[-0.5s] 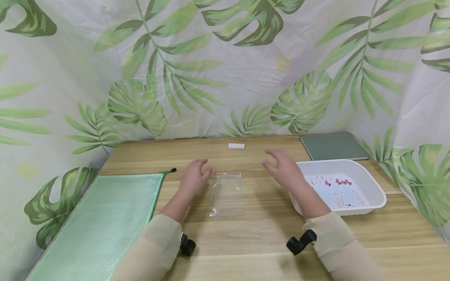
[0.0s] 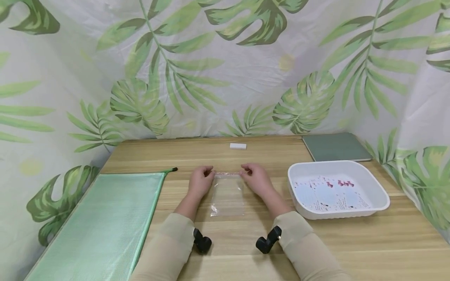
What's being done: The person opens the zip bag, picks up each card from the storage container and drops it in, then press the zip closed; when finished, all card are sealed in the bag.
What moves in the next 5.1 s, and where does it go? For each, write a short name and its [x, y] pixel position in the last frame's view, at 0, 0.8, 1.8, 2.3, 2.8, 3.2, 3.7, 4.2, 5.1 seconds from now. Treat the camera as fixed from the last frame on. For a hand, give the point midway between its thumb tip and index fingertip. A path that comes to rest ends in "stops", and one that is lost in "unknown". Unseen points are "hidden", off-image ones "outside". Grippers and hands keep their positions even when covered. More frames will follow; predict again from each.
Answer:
clear plastic zip bag: [228, 194] [228, 194] [226, 204] [230, 194] [229, 198] [229, 198] [230, 197] [230, 197] [230, 190]
left hand: [207, 169] [208, 174] [221, 175] [218, 172] [227, 181] [226, 182] [227, 180] [226, 180] [227, 175]
right hand: [233, 168] [232, 174] [234, 187] [236, 186] [229, 193] [230, 193] [232, 191] [235, 189] [240, 186]

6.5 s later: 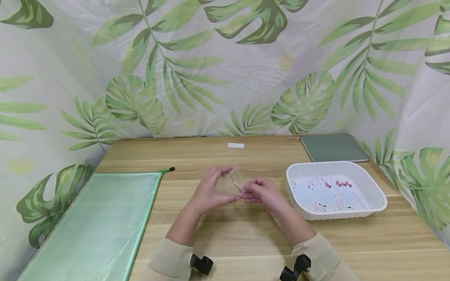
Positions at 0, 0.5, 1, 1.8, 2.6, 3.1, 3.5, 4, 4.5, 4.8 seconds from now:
white card with red pattern: [326, 195] [326, 195] [326, 195] [326, 197] [324, 191] [318, 167] [280, 166] [254, 181] [251, 183] [244, 184]
right hand: [237, 186] [249, 176] [300, 165] [307, 185] [313, 176] [321, 157] [289, 158] [261, 173] [256, 174] [249, 175]

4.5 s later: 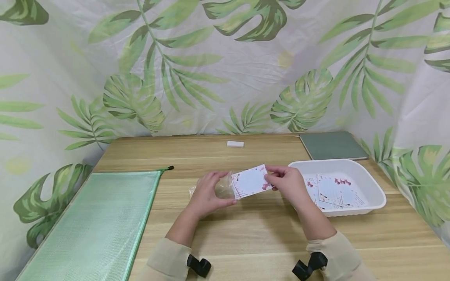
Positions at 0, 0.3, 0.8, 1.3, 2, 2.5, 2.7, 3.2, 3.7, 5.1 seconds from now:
white card with red pattern: [251, 182] [243, 183] [231, 187] [225, 189] stops
white card with red pattern: [314, 190] [314, 190] [314, 190] [314, 190] [314, 190] [314, 190] [314, 190] [310, 194] [309, 193] [276, 167]
right hand: [256, 172] [248, 173] [237, 179] [229, 183] [256, 172] [291, 170] [291, 177] [289, 183] [292, 180] [284, 156]

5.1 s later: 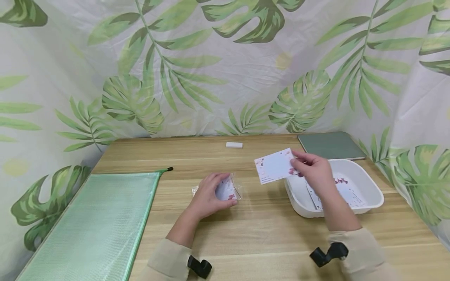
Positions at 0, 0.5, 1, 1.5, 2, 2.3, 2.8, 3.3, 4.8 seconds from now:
white card with red pattern: [275, 166] [252, 179] [247, 183] [236, 185] [233, 187] [227, 189] stops
right hand: [283, 156] [259, 171] [254, 173] [242, 175] [238, 180] [231, 185] [228, 186] [273, 168] [314, 176]

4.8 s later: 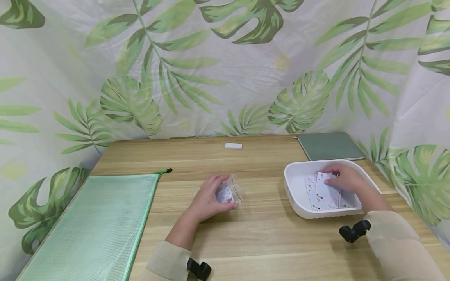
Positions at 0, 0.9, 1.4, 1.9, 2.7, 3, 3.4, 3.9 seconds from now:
white card with red pattern: [328, 190] [317, 170] [282, 170] [253, 180] [242, 185] [233, 188] [226, 191] [221, 192]
right hand: [313, 177] [319, 158] [289, 160] [260, 171] [246, 176] [240, 180] [232, 184] [246, 177]

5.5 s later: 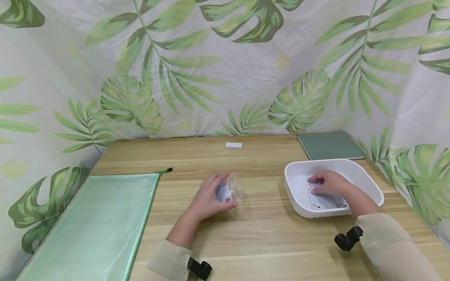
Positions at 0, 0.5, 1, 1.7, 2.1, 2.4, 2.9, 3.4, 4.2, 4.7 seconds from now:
white card with red pattern: [321, 195] [320, 192] [313, 184] [307, 165] [284, 168] [262, 176] [252, 184] [241, 184] [228, 189] [223, 190]
right hand: [299, 187] [302, 182] [304, 168] [311, 153] [291, 156] [270, 165] [255, 172] [244, 170] [233, 184] [238, 182]

